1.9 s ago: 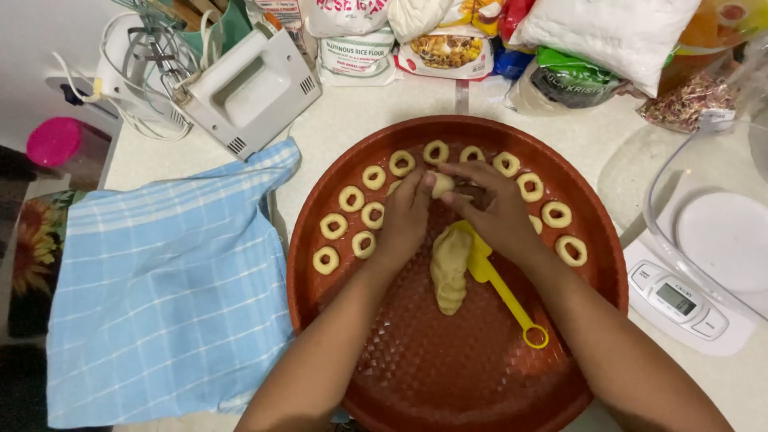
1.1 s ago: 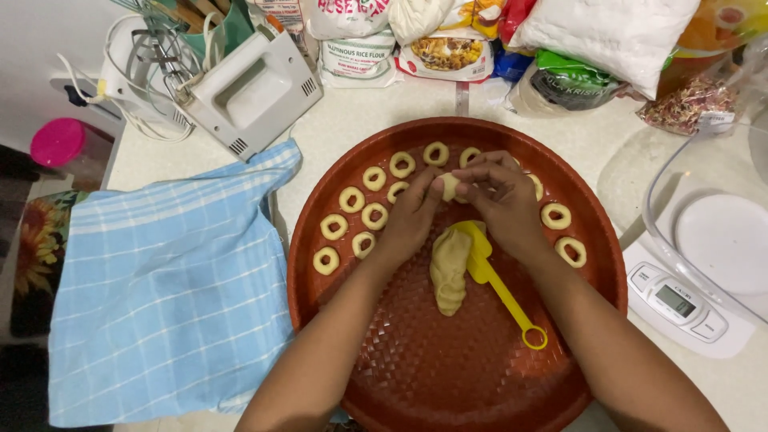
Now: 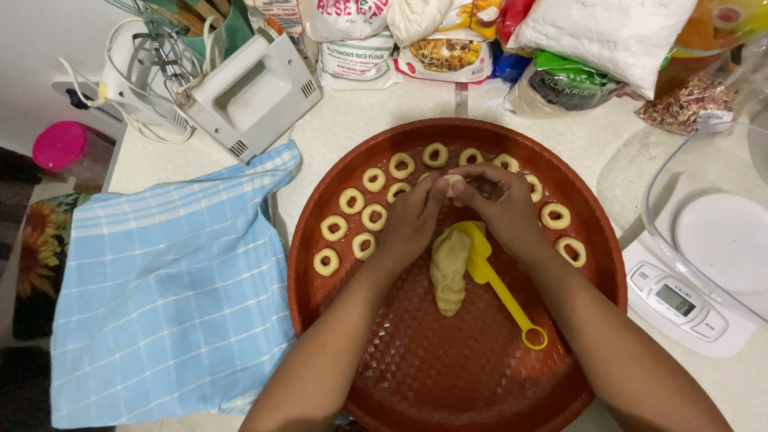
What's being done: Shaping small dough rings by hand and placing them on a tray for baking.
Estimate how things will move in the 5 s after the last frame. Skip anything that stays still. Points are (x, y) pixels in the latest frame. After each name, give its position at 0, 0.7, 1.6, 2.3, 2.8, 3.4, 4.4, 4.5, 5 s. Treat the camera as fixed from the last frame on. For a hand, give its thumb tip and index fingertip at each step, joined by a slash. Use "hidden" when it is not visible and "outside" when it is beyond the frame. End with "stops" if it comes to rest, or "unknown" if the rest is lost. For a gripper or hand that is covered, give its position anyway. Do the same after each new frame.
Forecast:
left hand: (449, 177)/(457, 196) (437, 178)/(448, 196) (454, 191)/(449, 199) (463, 187)/(461, 196) (450, 188)/(446, 183) (453, 188)/(447, 179) (456, 190)/(457, 188) (455, 189)/(458, 190) (459, 180)/(461, 184)
right hand: (452, 181)/(452, 169) (445, 197)/(439, 180) (449, 195)/(437, 176) (458, 194)/(446, 172) (448, 186)/(445, 163) (455, 177)/(453, 164) (449, 182)/(453, 166) stops

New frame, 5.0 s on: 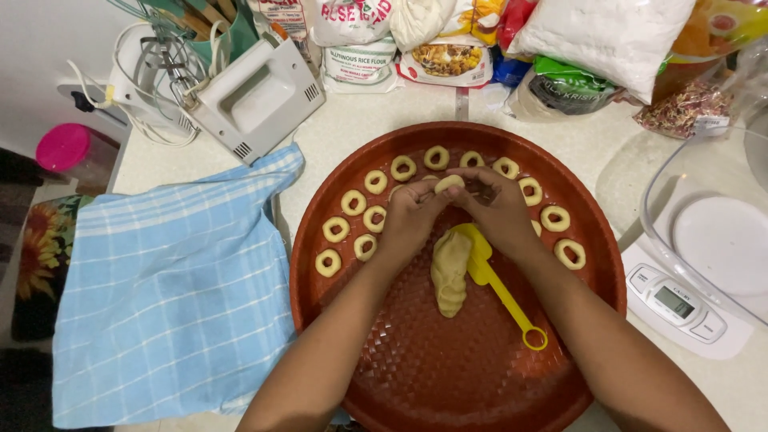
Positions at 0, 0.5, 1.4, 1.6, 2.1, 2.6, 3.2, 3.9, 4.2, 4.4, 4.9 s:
hand-shaped dough ring: (449, 184) (448, 188) (457, 195) (461, 197) (462, 191) (451, 181) (458, 187) (462, 194) (461, 191) (456, 191) (453, 203)
left hand: (461, 183)/(462, 187) (452, 187)/(453, 185) (448, 188)/(454, 191) (464, 202)/(467, 200) (452, 195)/(463, 193) (448, 183)/(458, 177) (454, 180)/(462, 194) (454, 196)/(455, 205) (451, 194)/(464, 200) (468, 196)/(470, 198) (437, 181)/(442, 211)
right hand: (449, 186)/(450, 171) (450, 188)/(439, 188) (468, 176)/(459, 202) (468, 179)/(462, 197) (479, 177)/(466, 190) (458, 189)/(457, 177) (457, 185)/(448, 184) (478, 172)/(458, 185) (479, 174)/(461, 183) (465, 176)/(449, 162) (458, 189)/(449, 186)

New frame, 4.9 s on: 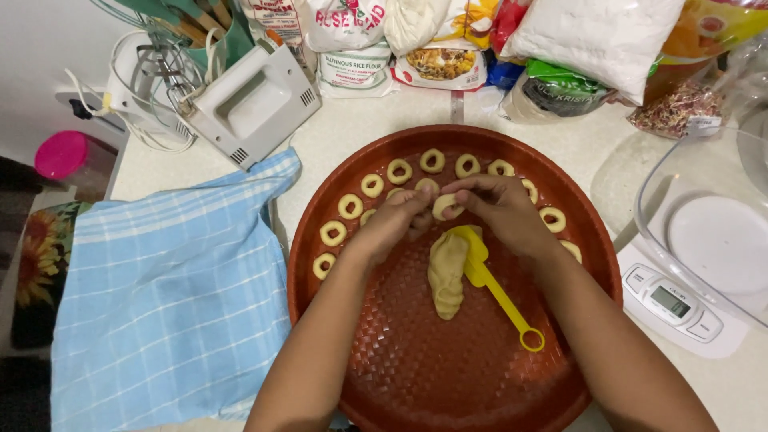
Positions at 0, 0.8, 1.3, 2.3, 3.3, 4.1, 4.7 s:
hand-shaped dough ring: (448, 206) (453, 209) (462, 204) (453, 191) (460, 181) (460, 191) (744, 216)
left hand: (431, 185)/(436, 214) (443, 202)/(453, 217) (442, 206)/(448, 212) (437, 191)/(442, 202) (444, 183)/(455, 195) (446, 184)/(458, 194) (453, 204)/(450, 205)
right hand: (451, 192)/(443, 189) (451, 196)/(448, 206) (477, 169)/(462, 195) (460, 186)/(447, 172) (443, 200)/(458, 160) (454, 182)/(455, 164) (733, 201)/(751, 187)

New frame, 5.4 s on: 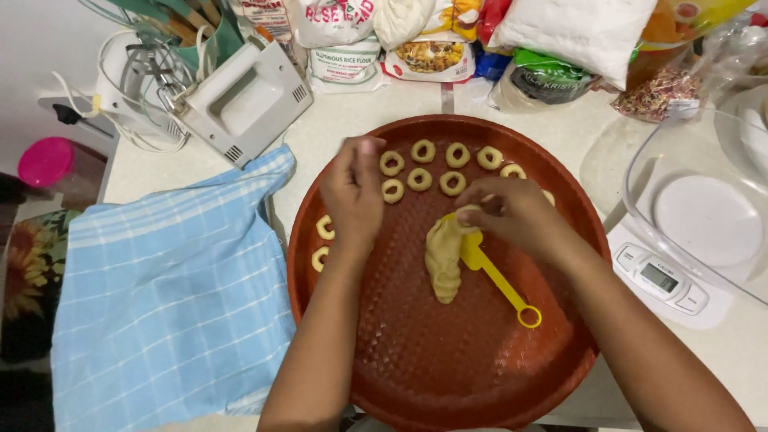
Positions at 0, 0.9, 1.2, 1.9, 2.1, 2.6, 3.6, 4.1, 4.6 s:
hand-shaped dough ring: (469, 216) (324, 299) stops
yellow plastic spatula: (492, 271) (492, 271) (492, 271) (513, 208) (484, 165) (479, 246) (476, 234) stops
large dough lump: (443, 259) (443, 259) (443, 259) (424, 294) (426, 290) (434, 277) stops
small dough piece: hidden hidden hidden (466, 226) (461, 219) (446, 196) (722, 227) stops
left hand: (366, 142)/(384, 145) (268, 184)/(301, 195) (422, 231)/(405, 227) (473, 253)/(450, 213) (478, 238)/(474, 214) (447, 212)/(443, 187) (461, 217)/(458, 199) (444, 227)/(445, 213) (436, 217)/(440, 213)
right hand: (460, 217)/(456, 203) (324, 285)/(325, 289) (477, 225)/(486, 222) (503, 206)/(506, 183) (483, 167)/(489, 148) (453, 235)/(444, 222) (707, 205)/(737, 197) (450, 201)/(448, 195) (450, 198)/(447, 195)

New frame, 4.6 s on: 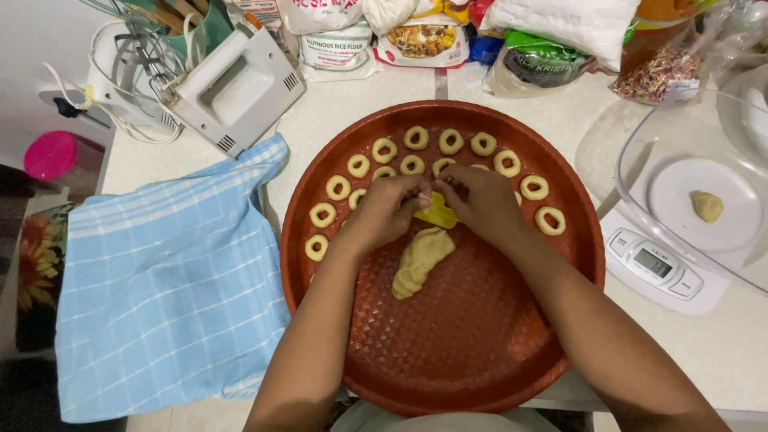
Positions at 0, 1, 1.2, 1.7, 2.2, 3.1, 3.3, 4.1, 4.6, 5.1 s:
small dough piece: (707, 206) (707, 206) (707, 206) (707, 206) (707, 206) (707, 206) (707, 206) (625, 162) (579, 137) (435, 187)
left hand: (427, 204)/(431, 200) (433, 188)/(431, 190) (432, 188)/(432, 189) (448, 209)/(444, 196) (446, 245)/(446, 237) (432, 237)/(434, 236) (426, 241)/(433, 236) (455, 237)/(422, 247) (432, 177)/(438, 169) (446, 186)/(433, 186)
right hand: (441, 185)/(439, 181) (439, 189)/(435, 183) (492, 153)/(480, 147) (724, 169)/(743, 161) (484, 153)/(480, 134) (460, 175)/(454, 160) (462, 175)/(456, 158) unknown

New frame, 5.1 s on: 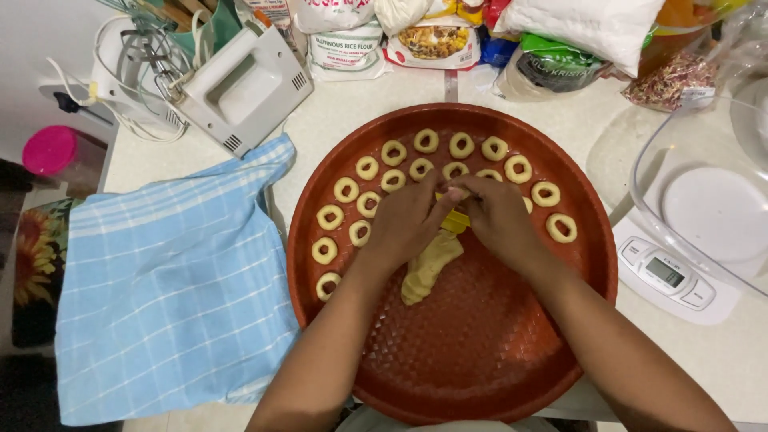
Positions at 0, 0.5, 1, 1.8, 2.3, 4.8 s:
yellow plastic spatula: (458, 222) (458, 222) (444, 214) (468, 197) (434, 195) (485, 236)
small dough piece: (446, 192) (463, 194) (431, 193) (441, 209) hidden (718, 209)
left hand: (457, 190)/(443, 190) (448, 184)/(450, 209) (429, 198)/(424, 192) (439, 221)/(438, 209) (438, 226)/(433, 222) (433, 208)/(421, 182)
right hand: (457, 197)/(441, 181) (451, 199)/(446, 191) (453, 227)/(449, 199) (461, 196)/(465, 176) (452, 209)/(440, 207) (726, 198)/(739, 180)

